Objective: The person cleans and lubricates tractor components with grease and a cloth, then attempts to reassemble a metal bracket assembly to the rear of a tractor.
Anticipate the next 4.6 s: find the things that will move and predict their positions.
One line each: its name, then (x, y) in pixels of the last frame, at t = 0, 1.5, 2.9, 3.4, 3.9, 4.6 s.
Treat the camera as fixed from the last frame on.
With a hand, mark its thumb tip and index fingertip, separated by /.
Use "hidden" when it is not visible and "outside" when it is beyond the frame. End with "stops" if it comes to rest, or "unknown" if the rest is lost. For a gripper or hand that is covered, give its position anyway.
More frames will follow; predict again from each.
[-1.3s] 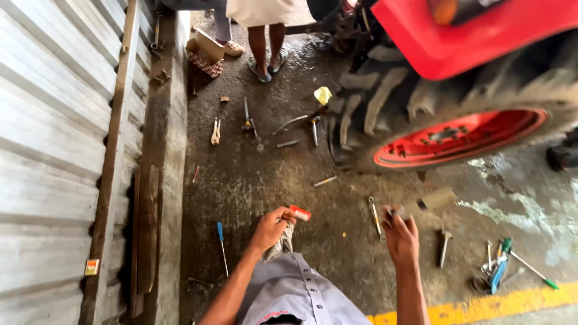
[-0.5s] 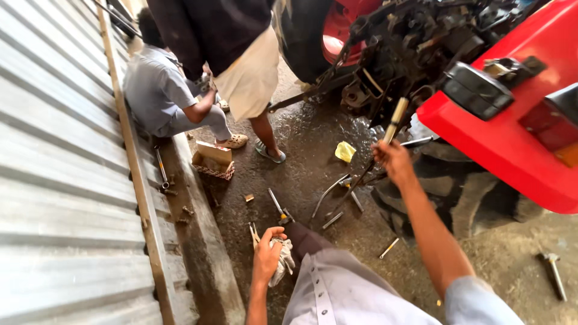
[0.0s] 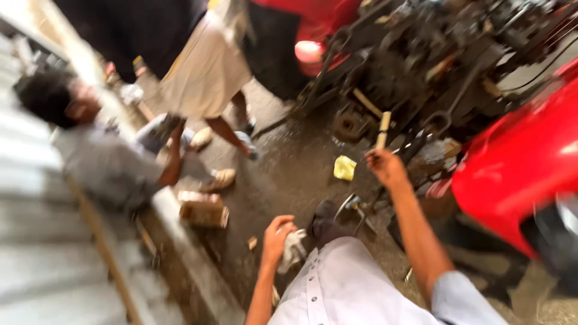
metal pin with black band: (383, 134) (386, 126) (376, 125) (367, 116) (363, 113) (375, 121)
dirty white cloth rag: (292, 249) (359, 140) (347, 134) (338, 126) (339, 125) (347, 137)
left hand: (292, 227)/(294, 219) (372, 126)/(368, 133) (363, 122)/(359, 125) (351, 113)/(349, 117) (350, 111)/(347, 115) (359, 117)/(357, 125)
right hand: (378, 146)/(373, 147) (424, 135)/(431, 125) (423, 145)/(426, 137) (389, 121)/(400, 110) (396, 114)/(404, 101) (370, 136)/(375, 119)

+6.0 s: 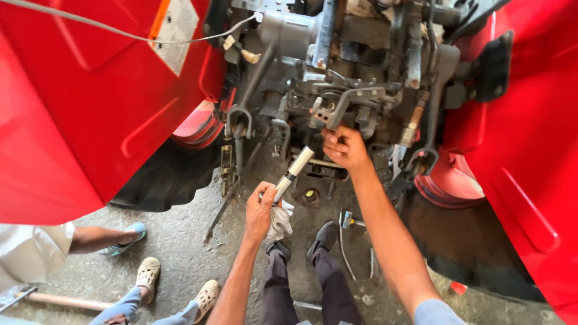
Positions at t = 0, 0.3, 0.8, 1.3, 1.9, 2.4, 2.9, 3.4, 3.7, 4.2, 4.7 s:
metal pin with black band: (292, 174) (291, 179) (279, 180) (260, 177) (237, 169) (193, 173) (135, 164) (134, 140) (176, 132) (256, 139) (292, 184)
dirty white cloth rag: (280, 221) (273, 225) (253, 223) (228, 225) (216, 226) (203, 243) (152, 239) (135, 219) (159, 209) (219, 213) (265, 255)
left hand: (272, 189)/(278, 194) (271, 193)/(275, 198) (257, 193)/(260, 197) (235, 186)/(240, 193) (212, 185)/(222, 192) (172, 203)/(193, 209) (111, 197)/(137, 198) (104, 168)/(130, 175) (142, 155)/(163, 166) (219, 151)/(235, 168) (259, 201)/(264, 209)
right hand: (333, 134)/(318, 117) (332, 139)/(320, 115) (343, 139)/(345, 121) (337, 139)/(353, 116) (290, 145)/(283, 130) outside outside outside outside (259, 178)/(226, 145) (319, 216)/(287, 188)

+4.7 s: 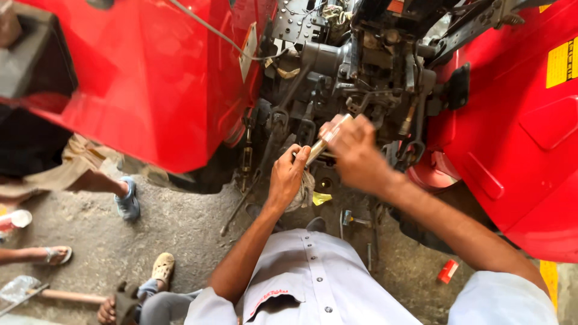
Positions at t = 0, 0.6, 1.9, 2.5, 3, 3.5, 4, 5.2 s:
metal pin with black band: (325, 140) (328, 172) (328, 158) (330, 148) (342, 158) (327, 151) (330, 147) (343, 146)
dirty white cloth rag: (304, 190) (309, 214) (315, 203) (319, 200) (330, 209) (324, 215) (322, 215) (327, 213)
left hand: (305, 148)/(303, 161) (314, 173)/(315, 170) (307, 159)/(314, 173) (310, 160)/(313, 169) (333, 180)/(329, 174) (315, 173)/(326, 180) (317, 170)/(328, 179) (326, 170)/(333, 180)
right hand: (344, 156)/(327, 134) (355, 166)/(339, 154) (357, 167)/(345, 146) (354, 159)/(346, 144) (346, 160)/(337, 148) (359, 177)/(344, 146) (362, 176)/(348, 158) (358, 165)/(342, 152)

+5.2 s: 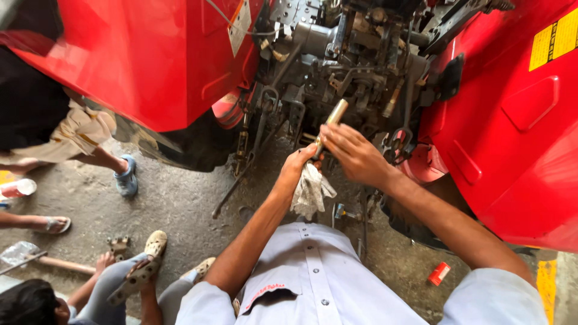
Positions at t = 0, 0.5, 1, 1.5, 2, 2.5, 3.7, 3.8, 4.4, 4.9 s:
metal pin with black band: (330, 125) (332, 136) (337, 135) (338, 131) (340, 130) (336, 126) (352, 137) (353, 139) (334, 132) (329, 131)
dirty white cloth rag: (311, 190) (311, 193) (313, 197) (315, 189) (318, 188) (315, 192) (327, 189) (327, 190) (316, 186) (312, 186)
left hand: (312, 148)/(319, 159) (316, 150)/(322, 162) (315, 147)/(326, 163) (319, 144)/(327, 158) (323, 144)/(330, 157) (314, 142)/(326, 156) (337, 161)/(330, 155) (336, 162)/(331, 156) (319, 155)/(317, 153) (315, 155)/(313, 153)
right hand: (342, 144)/(326, 129) (356, 142)/(334, 126) (363, 138)/(349, 117) (363, 143)/(344, 123) (358, 150)/(343, 134) (356, 157)/(342, 135) (350, 147)/(341, 133) (349, 151)/(342, 133) (363, 151)/(361, 125) (391, 136)/(412, 111)

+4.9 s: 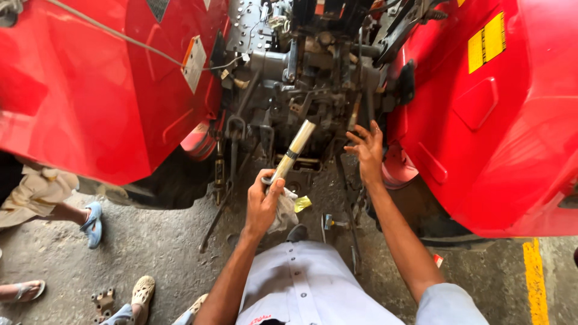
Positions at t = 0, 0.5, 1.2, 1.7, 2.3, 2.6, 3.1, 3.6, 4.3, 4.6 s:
metal pin with black band: (293, 153) (299, 150) (306, 141) (309, 142) (298, 145) (296, 147) (293, 147) (295, 143) (298, 139) (294, 145)
dirty white cloth rag: (284, 210) (289, 206) (297, 198) (297, 204) (288, 206) (285, 210) (285, 209) (287, 205) (289, 203) (285, 206)
left hand: (281, 179)/(280, 177) (288, 175)/(286, 174) (293, 167)/(293, 167) (295, 165)/(296, 168) (284, 169)/(286, 175) (282, 170)/(285, 177) (280, 170)/(283, 177) (282, 166)/(285, 173) stops
right hand: (357, 146)/(372, 119) (349, 109)/(370, 79) (367, 122)/(376, 98) (323, 170)/(304, 141) (355, 139)/(349, 104) (356, 129)/(369, 92) (355, 108)/(371, 85) (362, 91)/(369, 69) (335, 150)/(324, 109) (311, 163)/(289, 141)

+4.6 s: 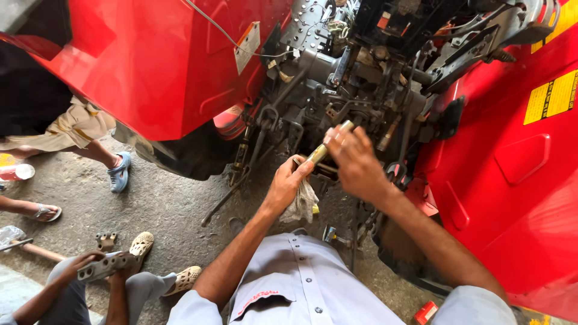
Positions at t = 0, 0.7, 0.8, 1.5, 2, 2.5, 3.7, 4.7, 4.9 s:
metal pin with black band: (326, 146) (311, 142) (311, 142) (307, 139) (310, 137) (310, 135) (300, 124) (304, 140) (305, 141)
dirty white cloth rag: (302, 202) (290, 203) (290, 203) (288, 201) (290, 200) (291, 197) (269, 177) (269, 184) (269, 185)
left hand: (309, 163)/(309, 169) (294, 162)/(298, 170) (291, 162)/(297, 169) (290, 157)/(295, 167) (292, 157)/(297, 166) (293, 154)/(297, 164) (279, 139)/(283, 148) (288, 150)/(285, 156) (287, 152)/(285, 159)
right hand: (339, 168)/(324, 141) (346, 162)/(334, 138) (351, 154)/(346, 133) (372, 141)/(370, 127) (378, 138)/(376, 123) (378, 130)/(375, 119) (379, 139)/(388, 112) (308, 160)/(293, 138) (309, 163)/(297, 139)

